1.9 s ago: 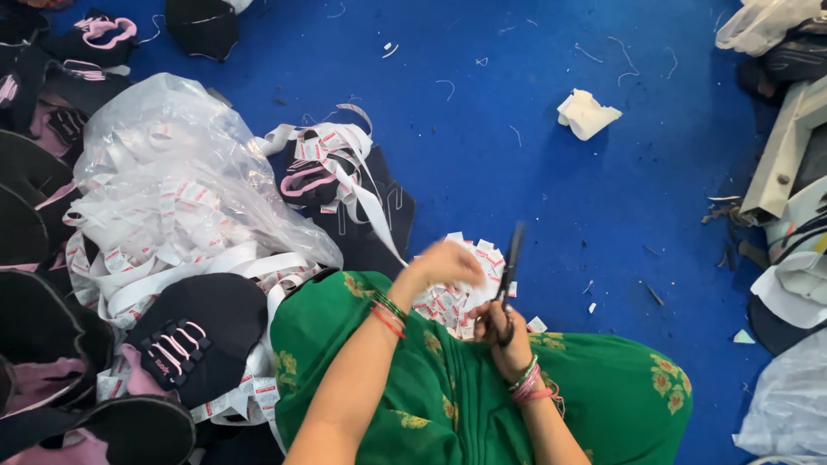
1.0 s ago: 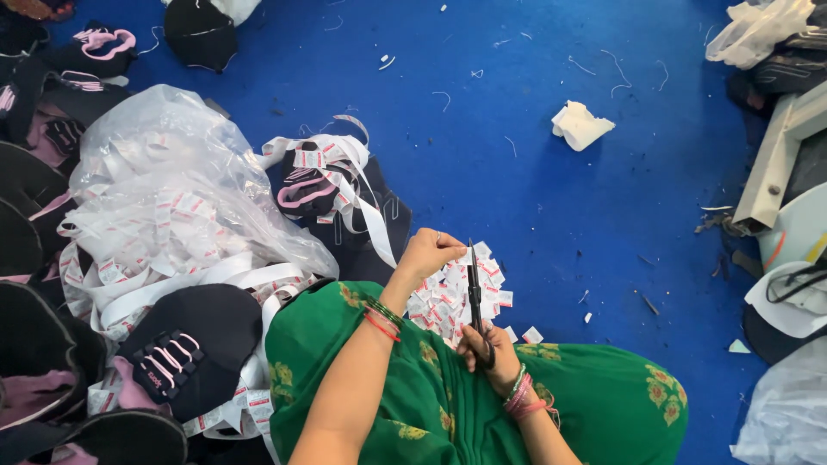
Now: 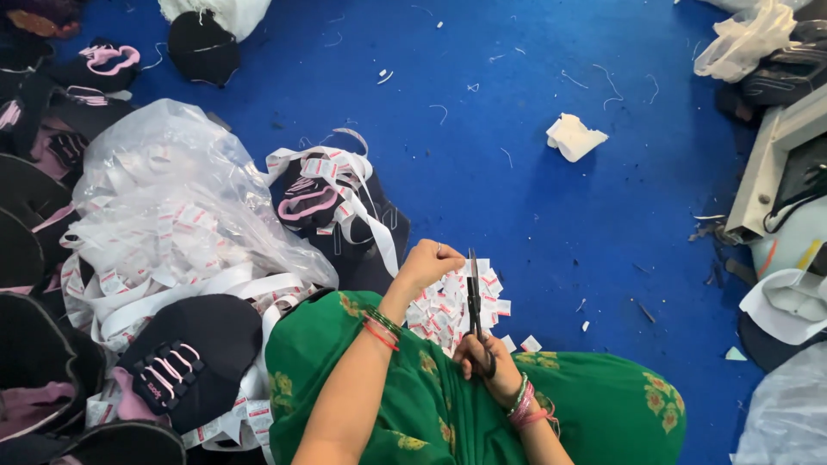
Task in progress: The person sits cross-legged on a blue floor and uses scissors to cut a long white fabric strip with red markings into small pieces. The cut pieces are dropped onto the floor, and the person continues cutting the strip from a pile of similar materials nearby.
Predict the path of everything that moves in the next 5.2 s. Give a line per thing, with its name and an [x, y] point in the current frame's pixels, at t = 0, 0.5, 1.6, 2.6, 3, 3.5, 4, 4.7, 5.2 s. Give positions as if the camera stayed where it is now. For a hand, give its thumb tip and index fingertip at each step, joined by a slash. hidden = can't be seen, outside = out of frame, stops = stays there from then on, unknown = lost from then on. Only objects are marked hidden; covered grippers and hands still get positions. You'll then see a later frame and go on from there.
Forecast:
black scissors: [474, 310] [540, 302] [533, 296] [483, 320] [531, 308] [473, 317] [494, 303] [476, 317] [480, 315]
left hand: [461, 264]/[461, 262] [466, 282]/[464, 283] [475, 313]/[473, 310] [465, 278]/[462, 274] [463, 280]/[462, 277] [460, 262]/[459, 262] [474, 287]/[473, 284] [461, 259]/[461, 257] [465, 264]/[466, 262]
right hand: [471, 338]/[462, 352] [522, 313]/[506, 320] [506, 318]/[499, 322] [476, 340]/[466, 355] [523, 320]/[505, 329] [480, 341]/[460, 353] [488, 331]/[473, 342] [480, 338]/[459, 351] [471, 342]/[464, 356]

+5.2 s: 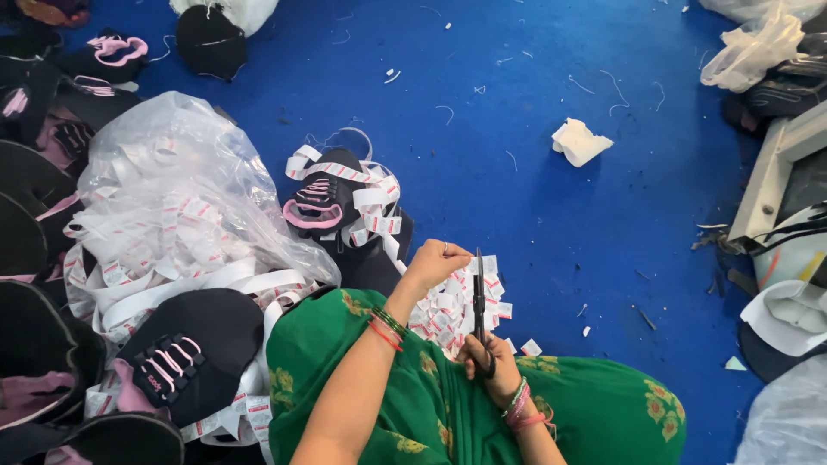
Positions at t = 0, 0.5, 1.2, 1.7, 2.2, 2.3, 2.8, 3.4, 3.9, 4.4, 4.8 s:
black scissors: [479, 310] [531, 305] [479, 311] [506, 301] [482, 314] [480, 310] [519, 299] [491, 320] [480, 309] [526, 294] [485, 311]
long white fabric strip with red markings: [377, 214] [379, 217] [383, 218] [384, 221] [388, 221] [385, 219] [386, 217] [394, 222] [388, 214] stops
left hand: [467, 259]/[468, 257] [458, 277]/[460, 272] [468, 256]/[469, 253] [479, 292]/[480, 287] [467, 256]/[465, 254] [470, 259]/[467, 257] [484, 305]/[482, 302] [459, 250]/[459, 249] [464, 261]/[472, 259] [479, 302]/[476, 300] [463, 252]/[464, 251]
right hand: [470, 337]/[462, 350] [516, 318]/[502, 324] [483, 332]/[462, 345] [491, 324]/[480, 335] [494, 331]/[466, 344] [482, 333]/[462, 345] [495, 321]/[487, 325] [501, 336]/[471, 351] [477, 335]/[462, 347] [502, 315]/[494, 323] [496, 324]/[468, 339]

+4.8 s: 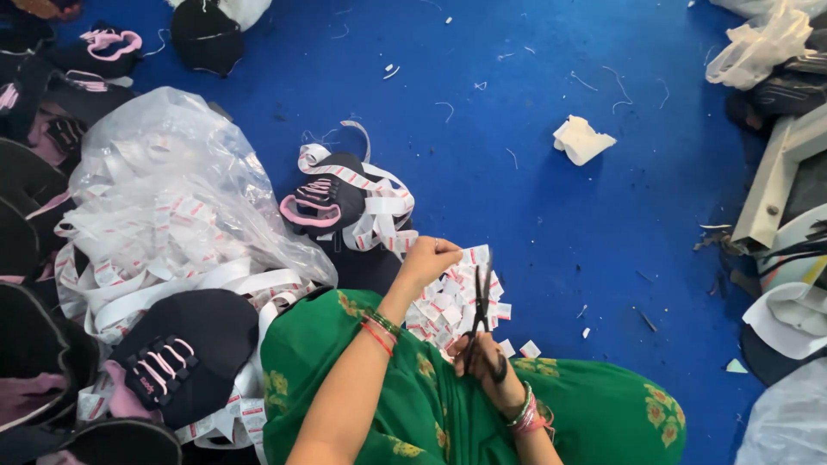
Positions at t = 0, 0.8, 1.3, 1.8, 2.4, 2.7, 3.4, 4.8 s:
black scissors: [481, 316] [538, 303] [474, 311] [537, 301] [485, 316] [476, 315] [526, 303] [495, 311]
left hand: [459, 256]/[460, 255] [468, 288]/[469, 287] [465, 263]/[465, 260] [472, 311]/[471, 307] [460, 255]/[463, 253] [465, 262]/[467, 258] [472, 302]/[472, 299] [473, 281]/[470, 276]
right hand: [492, 330]/[463, 345] [516, 319]/[502, 325] [473, 339]/[456, 355] [505, 320]/[498, 322] [494, 335]/[462, 347] [478, 338]/[452, 352] [502, 322]/[494, 328] [482, 330]/[470, 342]

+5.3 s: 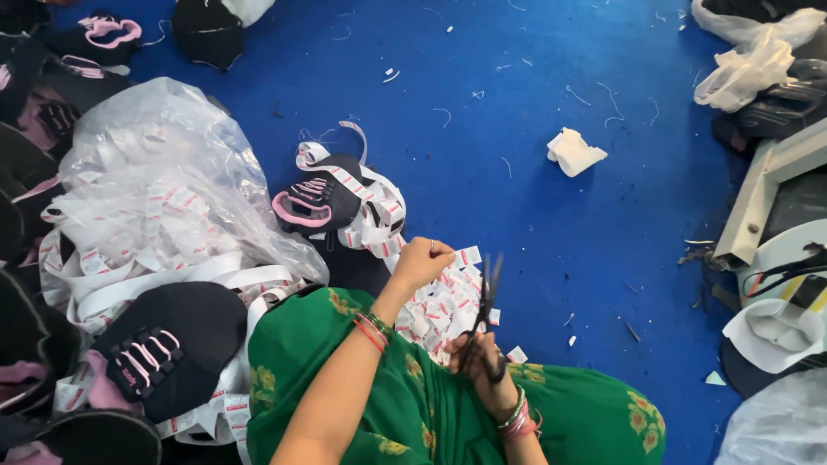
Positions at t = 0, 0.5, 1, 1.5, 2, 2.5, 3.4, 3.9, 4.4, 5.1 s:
black scissors: [483, 316] [462, 317] [470, 313] [611, 318] [559, 301] [604, 306] [496, 321] [471, 316] [474, 318] [463, 326]
long white fabric strip with red markings: [377, 225] [373, 222] [376, 220] [404, 242] [368, 202] [383, 249] [368, 224] stops
left hand: [453, 257]/[453, 258] [451, 265]/[453, 261] [455, 267]/[455, 264] [391, 241]/[392, 240] [372, 228]/[380, 200] [380, 249]/[381, 251] [462, 259]/[461, 259] [465, 266]/[465, 263] [461, 275]/[460, 271] [450, 260]/[449, 260]
right hand: [494, 330]/[462, 342] [455, 347]/[441, 355] [458, 344]/[454, 358] [571, 329]/[567, 335] [517, 322]/[521, 324] [550, 317]/[556, 320] [501, 336]/[468, 352] [465, 346]/[446, 352] [461, 348]/[456, 361] [469, 347]/[445, 357]

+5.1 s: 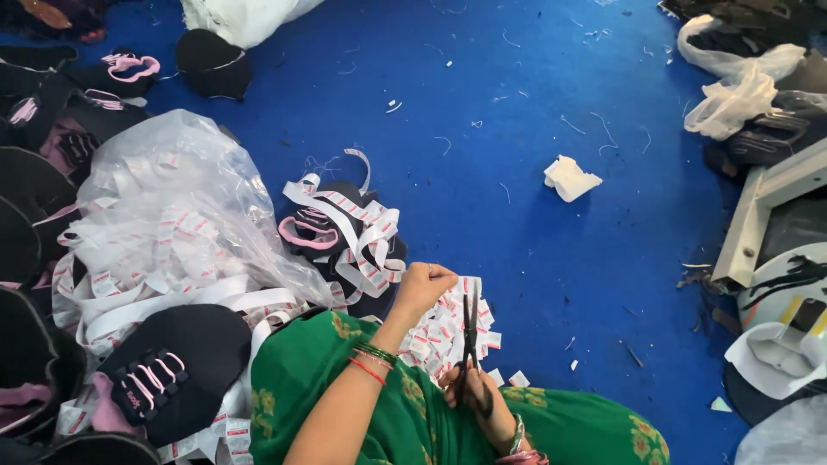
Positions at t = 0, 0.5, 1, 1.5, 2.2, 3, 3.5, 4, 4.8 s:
black scissors: [469, 346] [469, 342] [533, 331] [485, 346] [474, 341] [538, 323] [476, 340] [499, 334] [472, 343]
left hand: [455, 280]/[454, 280] [458, 287]/[457, 284] [460, 312]/[459, 305] [457, 279]/[458, 276] [467, 288]/[465, 285] [465, 307]/[464, 306] [466, 290]/[469, 288] [474, 322]/[474, 320] [465, 293]/[463, 289]
right hand: [476, 366]/[452, 377] [459, 373]/[453, 387] [508, 348]/[498, 350] [485, 366]/[463, 376] [472, 369]/[452, 378] [516, 343]/[501, 347] [474, 366]/[451, 379] [483, 357]/[470, 368] [469, 372]/[453, 385]

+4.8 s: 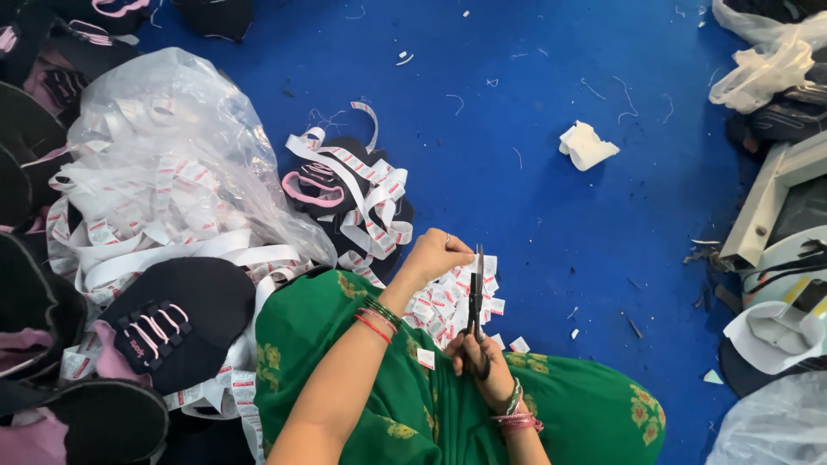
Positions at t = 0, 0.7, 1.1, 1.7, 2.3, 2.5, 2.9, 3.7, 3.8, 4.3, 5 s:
black scissors: [474, 307] [523, 301] [476, 308] [497, 303] [470, 307] [469, 305] [472, 307] [477, 308] [468, 307] [493, 300] [474, 313]
left hand: [470, 258]/[469, 253] [465, 255]/[466, 252] [468, 257]/[469, 254] [475, 282]/[475, 278] [464, 253]/[463, 251] [466, 257]/[463, 254] [470, 266]/[464, 261] [464, 249]/[464, 247] [466, 253]/[464, 251] [475, 284]/[475, 281] [466, 248]/[471, 248]
right hand: [470, 335]/[454, 347] [524, 315]/[495, 321] [473, 335]/[455, 344] [482, 322]/[469, 332] [474, 330]/[451, 338] [464, 334]/[449, 342] [459, 336]/[458, 350] [487, 328]/[459, 339] [468, 334]/[451, 344] [477, 323]/[465, 332] [480, 333]/[448, 345]

